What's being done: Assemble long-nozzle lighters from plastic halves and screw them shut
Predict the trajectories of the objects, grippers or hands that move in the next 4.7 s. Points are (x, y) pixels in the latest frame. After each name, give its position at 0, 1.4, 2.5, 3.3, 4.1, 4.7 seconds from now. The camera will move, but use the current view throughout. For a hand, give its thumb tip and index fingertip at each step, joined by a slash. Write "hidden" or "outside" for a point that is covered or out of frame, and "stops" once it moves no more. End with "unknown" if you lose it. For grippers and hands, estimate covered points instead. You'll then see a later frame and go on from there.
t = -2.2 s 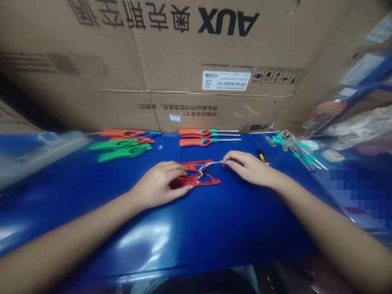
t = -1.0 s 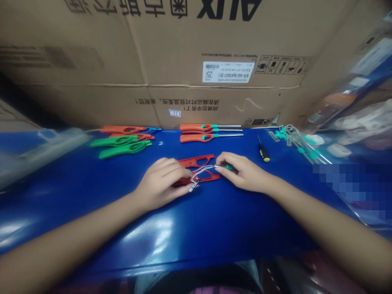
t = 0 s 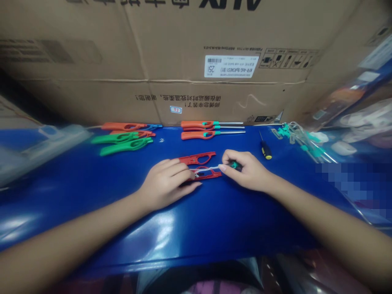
metal nozzle with teal collar and wires: (233, 165) (231, 171) (235, 164) (231, 169) (231, 170) (232, 173)
left hand: (198, 184)/(191, 181) (191, 172)/(198, 167) (191, 182)/(200, 177) (191, 168)/(193, 168) (192, 173)/(197, 171) (193, 174)/(198, 172)
right hand: (219, 167)/(229, 169) (223, 173)/(212, 170) (221, 164)/(215, 161) (222, 173)/(212, 170) (222, 175)/(217, 171) (222, 176)/(220, 178)

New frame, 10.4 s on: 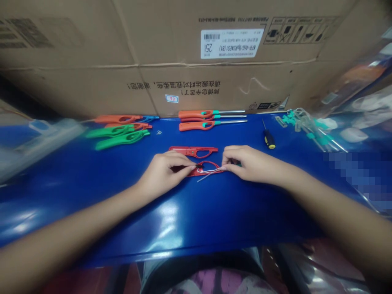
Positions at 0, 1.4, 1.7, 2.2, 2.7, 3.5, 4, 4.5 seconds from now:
left hand: (195, 167)/(198, 168) (195, 178)/(202, 161) (196, 177)/(203, 165) (197, 177)/(204, 169) (192, 178)/(204, 172) (193, 177)/(204, 174) stops
right hand: (222, 166)/(226, 170) (212, 184)/(200, 168) (215, 168)/(210, 166) (219, 170)/(210, 169) (221, 173)/(217, 177) (216, 176)/(211, 173) stops

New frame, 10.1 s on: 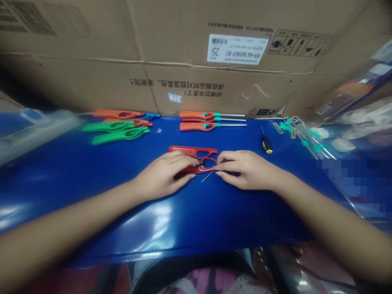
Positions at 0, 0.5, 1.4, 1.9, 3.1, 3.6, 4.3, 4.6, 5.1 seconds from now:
teal plastic trigger: hidden hidden hidden hidden hidden (287, 129) (229, 147) (228, 147) (223, 147)
right hand: (220, 174)/(216, 175) (219, 173)/(219, 177) (237, 143)/(235, 135) (255, 131)/(257, 125) (280, 132)/(274, 127) (283, 133)/(283, 133) (230, 146)/(234, 141) (233, 148)/(229, 147) (229, 152)/(230, 155)

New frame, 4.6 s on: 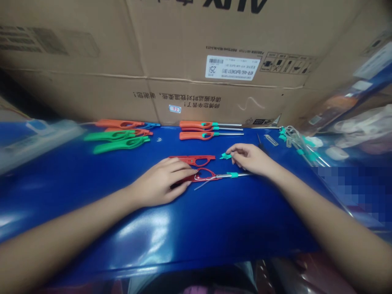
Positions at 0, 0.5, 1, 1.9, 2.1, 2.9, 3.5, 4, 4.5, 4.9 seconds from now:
red lighter shell half with inner parts: (195, 175) (194, 178) (193, 182) (193, 184) (193, 183) (195, 181) stops
teal plastic trigger: (226, 156) (221, 156) (205, 180) (203, 182) (205, 183) stops
left hand: (189, 182)/(199, 175) (191, 183)/(199, 177) (192, 187)/(199, 180) (194, 188)/(201, 180) (195, 189)/(205, 180) (192, 189)/(206, 181) (193, 189)/(205, 184) (194, 189)/(208, 179) (196, 191)/(209, 185) (195, 190)/(205, 188)
right hand: (231, 157)/(227, 156) (227, 161)/(229, 164) (214, 182)/(215, 184) (213, 185)/(213, 188) (214, 185)/(214, 189) (235, 151)/(232, 152) (221, 181)/(216, 180) (214, 183)/(214, 187) (217, 184)/(217, 189) (221, 187)/(218, 189)

